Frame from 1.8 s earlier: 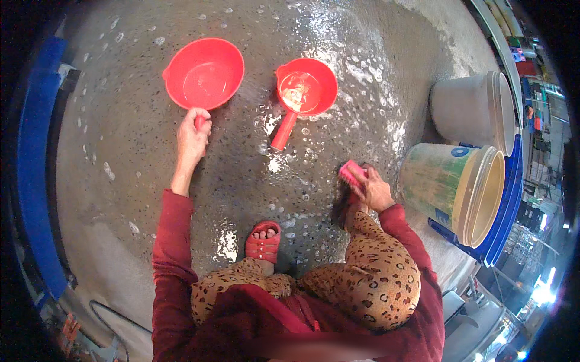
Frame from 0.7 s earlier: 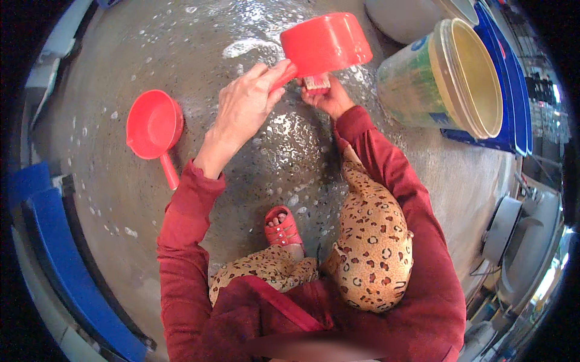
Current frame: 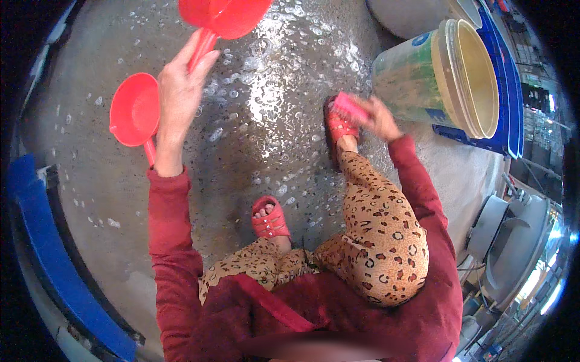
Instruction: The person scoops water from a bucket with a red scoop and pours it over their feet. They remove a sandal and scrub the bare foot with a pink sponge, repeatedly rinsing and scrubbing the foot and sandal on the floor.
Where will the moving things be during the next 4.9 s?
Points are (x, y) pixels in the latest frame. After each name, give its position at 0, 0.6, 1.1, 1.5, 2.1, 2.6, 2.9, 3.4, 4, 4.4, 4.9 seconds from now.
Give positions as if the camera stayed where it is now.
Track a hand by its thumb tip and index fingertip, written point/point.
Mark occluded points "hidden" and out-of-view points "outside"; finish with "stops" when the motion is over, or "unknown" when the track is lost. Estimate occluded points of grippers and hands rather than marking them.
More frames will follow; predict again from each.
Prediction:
red plastic scoop: (223, 14) (172, 41) (141, 76) (179, 61) (232, 49) (203, 42) (199, 45) (198, 56) (237, 61) (191, 75) (189, 51)
pink scrub brush: (351, 109) (363, 105) (359, 109) (345, 94) (357, 130) (374, 152) (340, 104) (360, 124) (340, 99) (341, 117) (344, 95)
left hand: (215, 52)/(199, 32) (172, 73)/(158, 56) (149, 83)/(135, 68) (191, 63)/(176, 49) (240, 56)/(227, 34) (200, 85)/(185, 64) (197, 90)/(183, 70) (197, 99)/(182, 79) (234, 79)/(215, 54) (200, 75)/(184, 54) (187, 84)/(171, 66)
right hand: (352, 115)/(351, 95) (368, 117)/(363, 98) (360, 121)/(359, 101) (344, 106)/(347, 88) (354, 138)/(353, 119) (377, 154)/(379, 138) (339, 117)/(339, 99) (359, 131)/(365, 112) (352, 101)/(332, 92) (358, 109)/(331, 107) (357, 94)/(340, 86)

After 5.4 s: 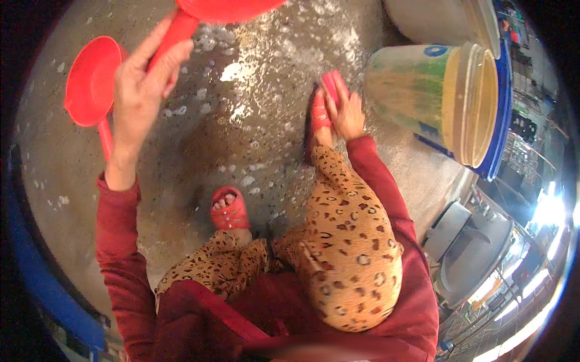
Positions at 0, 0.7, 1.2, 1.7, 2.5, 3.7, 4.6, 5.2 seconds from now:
red plastic scoop: (222, 7) (181, 4) (286, 18) (225, 10) outside outside outside outside
pink scrub brush: (334, 88) (329, 99) (327, 120) (336, 121) (343, 103) (287, 88) (314, 188) (368, 137)
left hand: (172, 48)/(168, 22) (188, 9)/outside (232, 69)/(239, 34) (199, 54)/(194, 21) (167, 59)/(156, 29) (140, 62)/(133, 35) (176, 36)/(161, 4) (139, 34)/(135, 6)
right hand: (324, 96)/(332, 75) (327, 114)/(335, 91) (324, 128)/(330, 106) (332, 128)/(340, 106) (341, 108)/(352, 94) (292, 109)/(279, 96) (315, 173)/(311, 171) (361, 148)/(372, 125)

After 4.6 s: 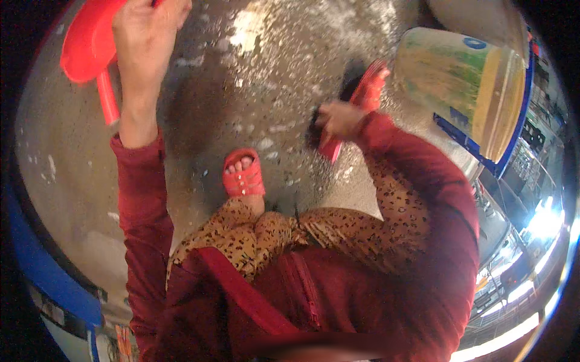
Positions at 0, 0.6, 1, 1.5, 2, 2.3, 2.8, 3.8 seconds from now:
red plastic scoop: hidden hidden hidden hidden outside outside outside (476, 97)
pink scrub brush: (331, 147) (389, 98) (358, 120) (355, 132) (360, 87) (363, 51) (418, 149) (388, 96)
right hand: (332, 131)/(328, 129) (382, 108)/(393, 87) (354, 127)/(368, 114) (356, 130)/(364, 116) (359, 94)/(371, 73) (353, 59)/(369, 42) (409, 151)/(422, 146) (392, 99)/(371, 100)

